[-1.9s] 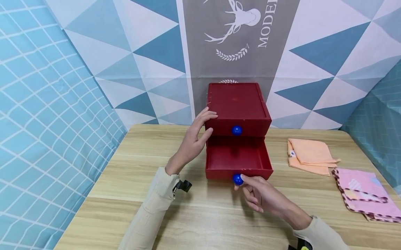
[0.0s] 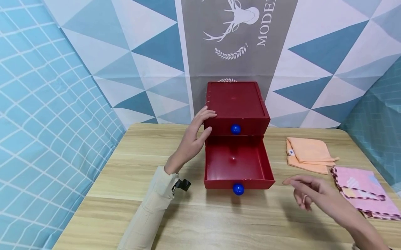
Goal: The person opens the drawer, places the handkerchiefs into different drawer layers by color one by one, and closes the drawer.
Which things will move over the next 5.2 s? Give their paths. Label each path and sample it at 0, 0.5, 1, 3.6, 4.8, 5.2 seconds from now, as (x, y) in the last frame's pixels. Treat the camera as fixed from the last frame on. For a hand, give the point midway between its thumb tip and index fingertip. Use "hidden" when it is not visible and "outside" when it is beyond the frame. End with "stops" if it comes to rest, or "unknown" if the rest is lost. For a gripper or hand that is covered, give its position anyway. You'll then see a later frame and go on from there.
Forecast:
pink handkerchief with checkered trim: (366, 191) (366, 191) (366, 191) (357, 188) (362, 184) (360, 183)
right hand: (286, 185) (309, 165) (338, 158) (367, 169) (371, 163) unknown

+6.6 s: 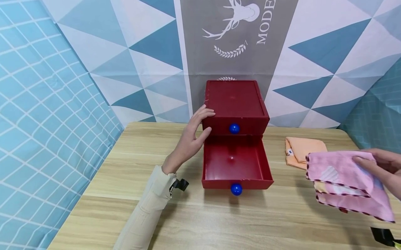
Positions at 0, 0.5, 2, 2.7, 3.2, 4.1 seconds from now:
pink handkerchief with checkered trim: (347, 183) (340, 179) (294, 165) (254, 146) (237, 148) (233, 156)
right hand: (355, 158) (353, 156) (310, 145) (273, 126) (251, 131) (241, 140)

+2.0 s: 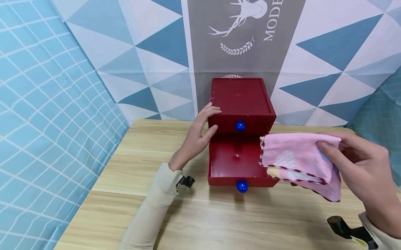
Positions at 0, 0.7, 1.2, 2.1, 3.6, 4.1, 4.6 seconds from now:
pink handkerchief with checkered trim: (301, 163) (259, 145) (244, 142) (244, 150) (245, 153) stops
right hand: (319, 143) (280, 124) (258, 129) (247, 138) (253, 140) (254, 173) (240, 215)

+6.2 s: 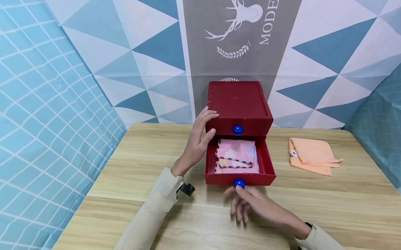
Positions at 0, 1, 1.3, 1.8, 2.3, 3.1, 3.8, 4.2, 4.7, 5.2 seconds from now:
red drawer with blue knob: (240, 176) (239, 166) (238, 165) (238, 156) (236, 148) (236, 143) stops
right hand: (227, 194) (228, 182) (227, 181) (228, 170) (228, 161) (229, 154) (230, 168) (228, 161) stops

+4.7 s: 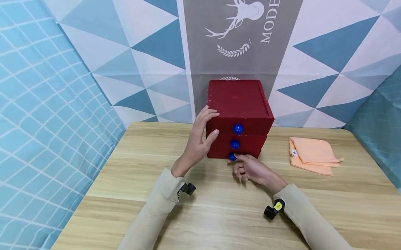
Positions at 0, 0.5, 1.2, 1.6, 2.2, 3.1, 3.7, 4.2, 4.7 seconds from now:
red drawer with blue knob: (234, 153) (234, 154) (235, 159) (234, 162) (235, 166) (236, 176) stops
right hand: (228, 160) (229, 163) (229, 172) (229, 177) (230, 185) (232, 207) (237, 212) (271, 183) (312, 136)

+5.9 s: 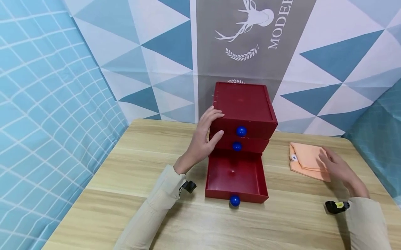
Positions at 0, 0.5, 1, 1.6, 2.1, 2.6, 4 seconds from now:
orange handkerchief: (309, 160) (312, 172) (318, 177) (322, 175) (328, 171) (330, 168) (325, 160)
right hand: (320, 150) (317, 162) (323, 169) (321, 158) (329, 160) (326, 155) (309, 156)

